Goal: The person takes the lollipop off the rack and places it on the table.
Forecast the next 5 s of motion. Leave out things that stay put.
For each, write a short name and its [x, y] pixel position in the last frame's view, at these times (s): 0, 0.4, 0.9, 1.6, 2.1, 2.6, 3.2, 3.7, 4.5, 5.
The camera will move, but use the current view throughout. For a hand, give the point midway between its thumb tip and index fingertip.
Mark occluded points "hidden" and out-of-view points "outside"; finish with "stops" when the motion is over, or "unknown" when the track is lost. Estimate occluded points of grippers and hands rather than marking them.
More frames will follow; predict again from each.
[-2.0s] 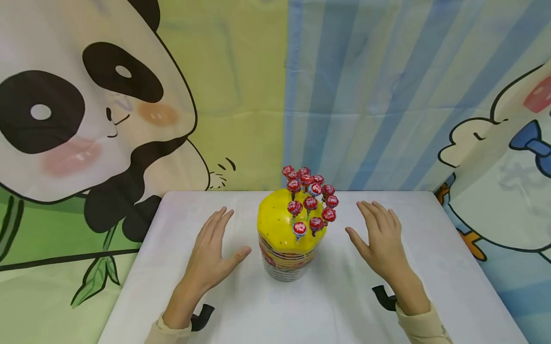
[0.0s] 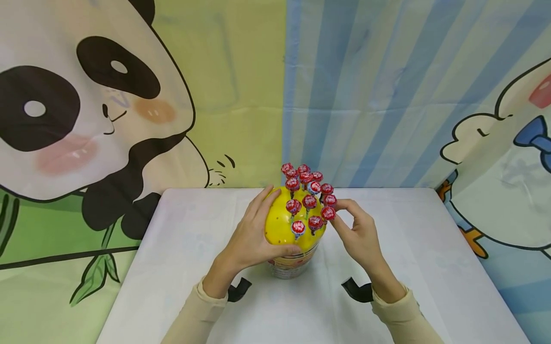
red lollipop: [330, 202] [335, 197] [345, 191] [335, 194] [331, 202] stops
right hand: [327, 212] [331, 207] [341, 202] [333, 202] [333, 209] [334, 213] [342, 203] [341, 212] [325, 223] [323, 224]

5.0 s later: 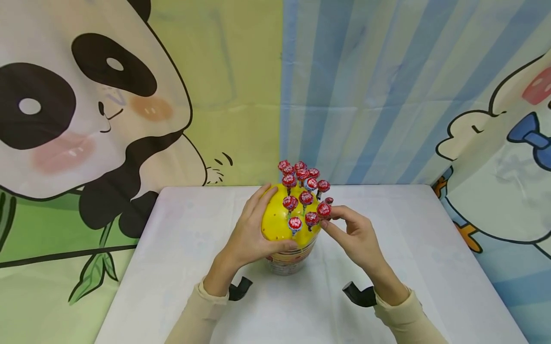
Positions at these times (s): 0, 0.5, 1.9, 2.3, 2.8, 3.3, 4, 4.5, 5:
red lollipop: [324, 210] [323, 210] [346, 193] [339, 198] stops
right hand: [320, 221] [320, 220] [344, 200] [339, 206] [338, 208] [340, 207] [334, 201] [319, 225] [311, 231]

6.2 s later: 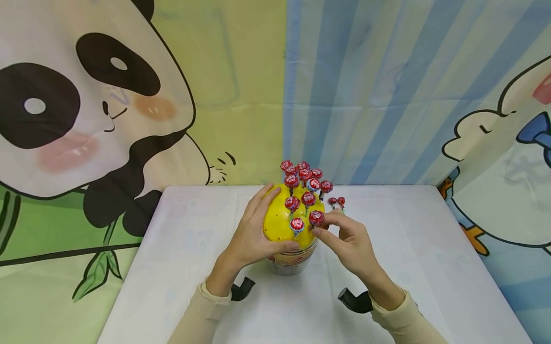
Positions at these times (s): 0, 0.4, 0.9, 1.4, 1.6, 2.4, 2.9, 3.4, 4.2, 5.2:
dark red lollipop: [316, 219] [329, 202] [350, 191] [351, 198] stops
dark red lollipop: [326, 187] [326, 187] [326, 187] [326, 187] [326, 187] [326, 187] [326, 187] [326, 187] [325, 186] [360, 184]
right hand: [312, 229] [326, 216] [348, 200] [351, 207] [350, 207] [350, 207] [352, 201] [332, 195] [320, 196] [358, 193]

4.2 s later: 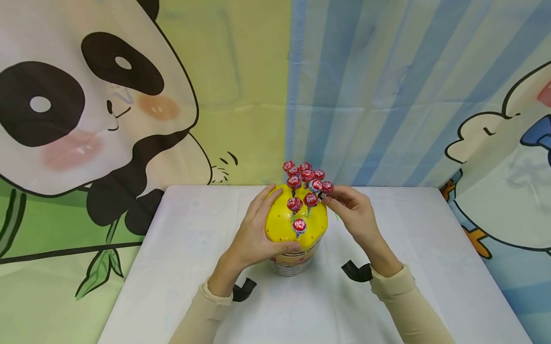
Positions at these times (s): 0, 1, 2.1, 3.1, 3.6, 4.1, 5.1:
dark red lollipop: [327, 187] [362, 185] [359, 201] stops
blue and red lollipop: [300, 226] [300, 226] [300, 226] [300, 226] [300, 226] [298, 227] [316, 213]
right hand: [322, 197] [360, 194] [361, 209] [341, 197] [310, 232] [299, 237] [312, 224]

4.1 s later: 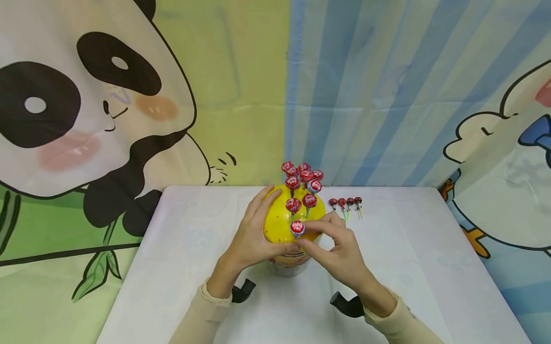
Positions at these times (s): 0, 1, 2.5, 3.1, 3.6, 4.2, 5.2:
blue and red lollipop: [297, 228] [315, 214] [368, 201] stops
right hand: [297, 239] [311, 225] [369, 206] [367, 207] [370, 200] [339, 198] [308, 213]

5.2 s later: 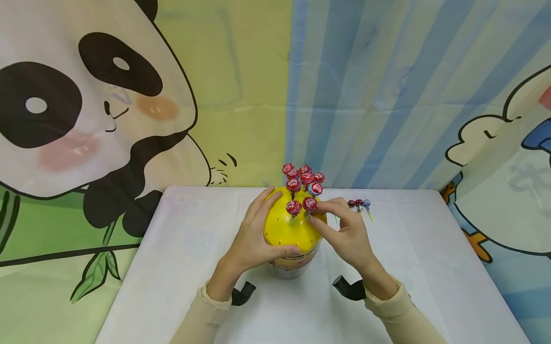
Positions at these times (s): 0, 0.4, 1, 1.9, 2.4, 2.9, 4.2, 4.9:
red lollipop: [310, 204] [310, 203] [333, 195] [379, 185] [380, 196] [376, 201] hidden [374, 204]
right hand: [309, 216] [308, 215] [328, 206] [376, 195] [380, 206] [378, 209] [358, 188] [320, 203]

